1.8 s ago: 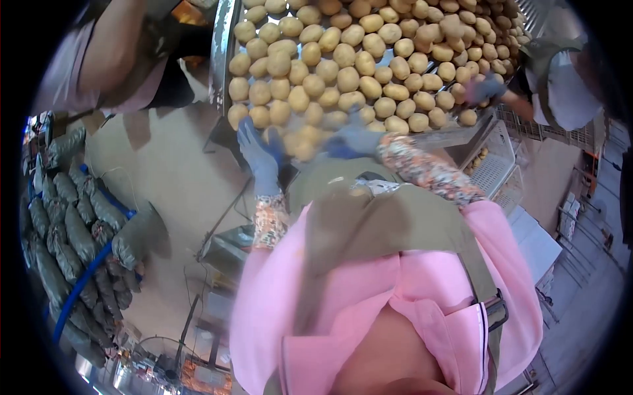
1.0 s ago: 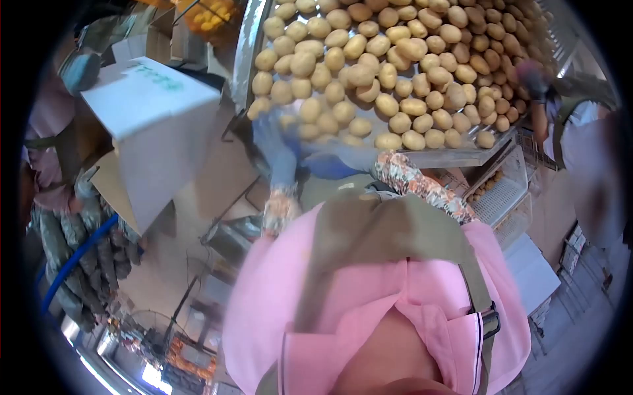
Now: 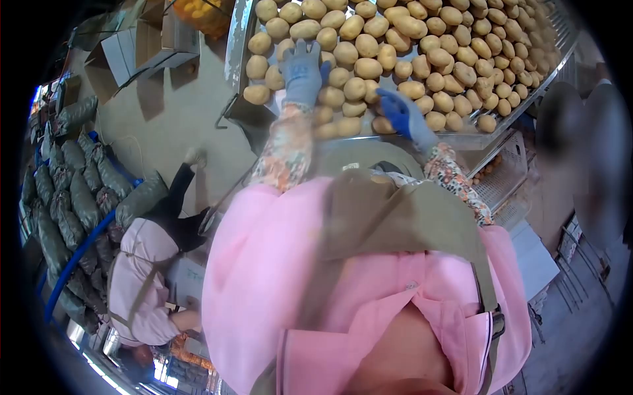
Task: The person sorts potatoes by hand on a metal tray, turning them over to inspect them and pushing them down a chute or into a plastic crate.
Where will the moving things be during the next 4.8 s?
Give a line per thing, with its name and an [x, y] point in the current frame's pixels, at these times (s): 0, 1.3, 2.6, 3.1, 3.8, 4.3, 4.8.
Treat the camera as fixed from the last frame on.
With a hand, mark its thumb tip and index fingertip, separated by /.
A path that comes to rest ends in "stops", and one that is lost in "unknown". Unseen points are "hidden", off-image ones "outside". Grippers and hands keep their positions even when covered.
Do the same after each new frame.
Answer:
oval yellow potato: hidden hidden hidden hidden [369, 97] [393, 99] [473, 156]
left hand: [330, 63]/[317, 42] [305, 107]/[297, 89] [318, 112]/[304, 92] [308, 107]/[290, 87] [320, 106]/[303, 90] [365, 103]/[359, 78] [305, 140]/[287, 119]
right hand: [384, 110]/[378, 95] [364, 132]/[360, 117] [367, 138]/[360, 128] [387, 116]/[387, 104] [369, 94]/[370, 87] [400, 109]/[391, 92] [477, 159]/[467, 151]

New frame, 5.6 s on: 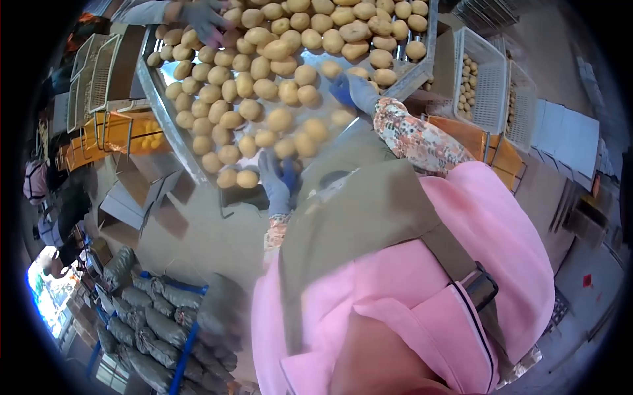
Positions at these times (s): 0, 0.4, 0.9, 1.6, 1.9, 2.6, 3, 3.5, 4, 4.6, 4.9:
oval yellow potato: [357, 76] [332, 100] [450, 107] hidden hidden hidden hidden hidden hidden hidden hidden
large oblong potato: [355, 50] [355, 50] [355, 50] [358, 55] [360, 58] [375, 84] [378, 95] hidden hidden hidden hidden
oblong pale potato: hidden hidden hidden hidden hidden hidden hidden [309, 95] [333, 95] [415, 114] [416, 115]
left hand: [289, 159]/[272, 147] [287, 134]/[268, 123] [302, 149]/[293, 130] [316, 107]/[303, 91] [272, 121]/[257, 111] [316, 146]/[305, 125] [275, 141]/[252, 133] [294, 146]/[286, 130] [300, 122]/[288, 104] [303, 140]/[296, 124] [291, 149]/[272, 134]
right hand: [338, 98]/[337, 88] [325, 116]/[326, 91] [438, 107]/[444, 102] [336, 47]/[341, 28] [354, 70]/[353, 59] [361, 93]/[377, 68] [368, 98]/[368, 87] [308, 106]/[310, 92] [331, 110]/[327, 93] [430, 109]/[402, 121] [429, 109]/[403, 113]

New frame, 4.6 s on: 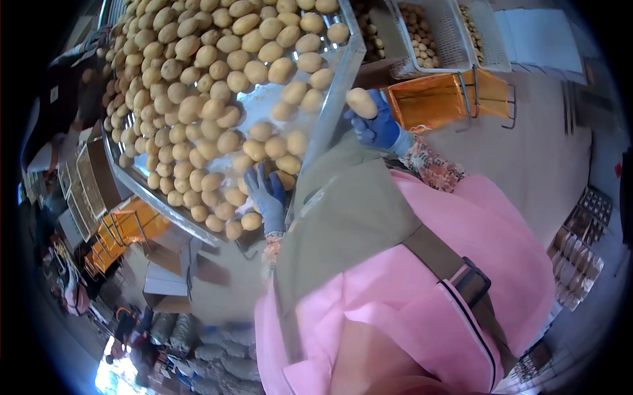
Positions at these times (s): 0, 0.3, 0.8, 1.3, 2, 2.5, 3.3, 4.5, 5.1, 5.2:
left hand: [275, 174]/[262, 163] [272, 183]/[249, 179] [259, 187]/[239, 188] [263, 202]/[244, 200] [285, 225]/[281, 245] [297, 240]/[305, 240] [283, 248]/[287, 251] [235, 184]/[236, 182] [201, 136]/[190, 138] [209, 152]/[200, 151]
right hand: [373, 89]/[351, 117] [374, 88]/[350, 106] [336, 99]/[331, 91] [276, 123]/[258, 110] [268, 142]/[256, 129] [287, 211]/[270, 190] [283, 171]/[267, 160] [299, 145]/[290, 143] stops

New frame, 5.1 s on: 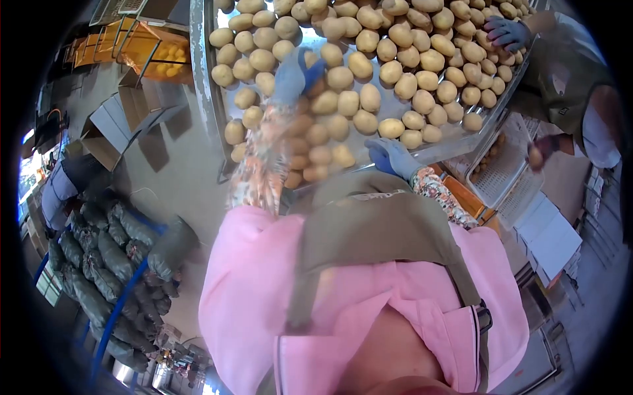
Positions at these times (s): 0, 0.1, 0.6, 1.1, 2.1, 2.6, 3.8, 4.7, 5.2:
oval yellow potato: hidden hidden [351, 153] [400, 156] [421, 187] hidden hidden hidden hidden
oval yellow potato: hidden hidden hidden hidden hidden hidden [332, 128] [351, 139] [363, 151]
left hand: [325, 61]/[308, 47] [323, 84]/[310, 71] [340, 139]/[345, 135] [360, 87]/[357, 70] [359, 174]/[360, 152] [336, 164]/[325, 142] [287, 171]/[262, 161] [317, 175]/[309, 155] [338, 152]/[339, 133]
right hand: [375, 152]/[370, 142] [373, 150]/[367, 142] [344, 175]/[344, 136] [396, 174]/[401, 134] [422, 172]/[413, 162] [415, 153]/[417, 139] [326, 134]/[335, 114] [365, 134]/[347, 132] [369, 139]/[337, 155]

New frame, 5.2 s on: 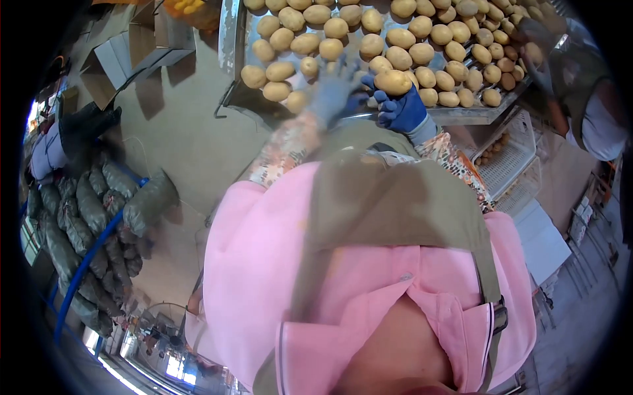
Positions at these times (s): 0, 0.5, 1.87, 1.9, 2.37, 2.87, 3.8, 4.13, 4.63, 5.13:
oval yellow potato: [393, 83] [429, 101] hidden hidden hidden hidden hidden hidden hidden hidden
oval yellow potato: hidden hidden hidden hidden hidden [357, 64] [455, 94] [456, 181] hidden hidden
left hand: [357, 95]/[360, 76] [300, 91]/[284, 69] [285, 111]/[267, 97] [286, 109]/[268, 93] [331, 97]/[315, 77] [355, 80]/[339, 58] [337, 81]/[325, 56] [303, 98]/[281, 79] [373, 86]/[369, 58] [326, 61]/[310, 39]
right hand: [400, 74]/[366, 81] [433, 96]/[423, 88] [396, 98]/[390, 87] [396, 101]/[391, 92] [379, 95]/[379, 75] [367, 63]/[351, 60] [468, 86]/[445, 83] [464, 179]/[455, 174] [386, 85]/[389, 70] [424, 46]/[440, 47]

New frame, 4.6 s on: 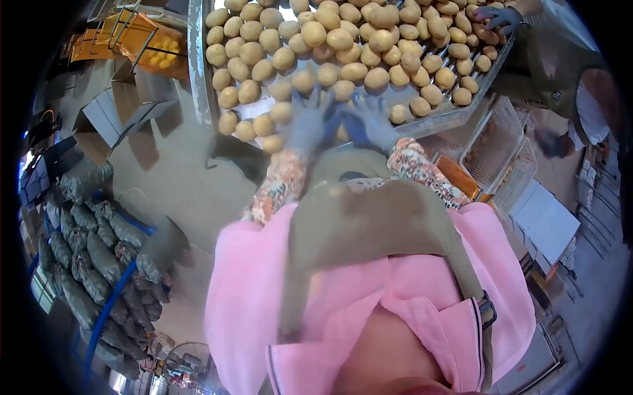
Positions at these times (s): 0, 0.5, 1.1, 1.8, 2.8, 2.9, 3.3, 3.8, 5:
small yellow potato: hidden [395, 67] [449, 162] hidden hidden hidden hidden hidden hidden
oval yellow potato: hidden hidden hidden [303, 21] [428, 142] [447, 169] hidden hidden hidden
left hand: [340, 117]/[332, 91] [292, 104]/[272, 86] [317, 84]/[314, 67] [312, 133]/[304, 116] [305, 124]/[296, 112] [297, 110]/[279, 99] [301, 83]/[289, 68] [263, 132]/[242, 132] [271, 134]/[245, 139]
right hand: [353, 112]/[353, 97] [381, 66]/[398, 61] [448, 154]/[451, 152] [297, 27]/[302, 3] [419, 144]/[423, 136] [450, 162]/[448, 161] [379, 105]/[372, 94] [360, 113]/[355, 97] [347, 47]/[347, 28]

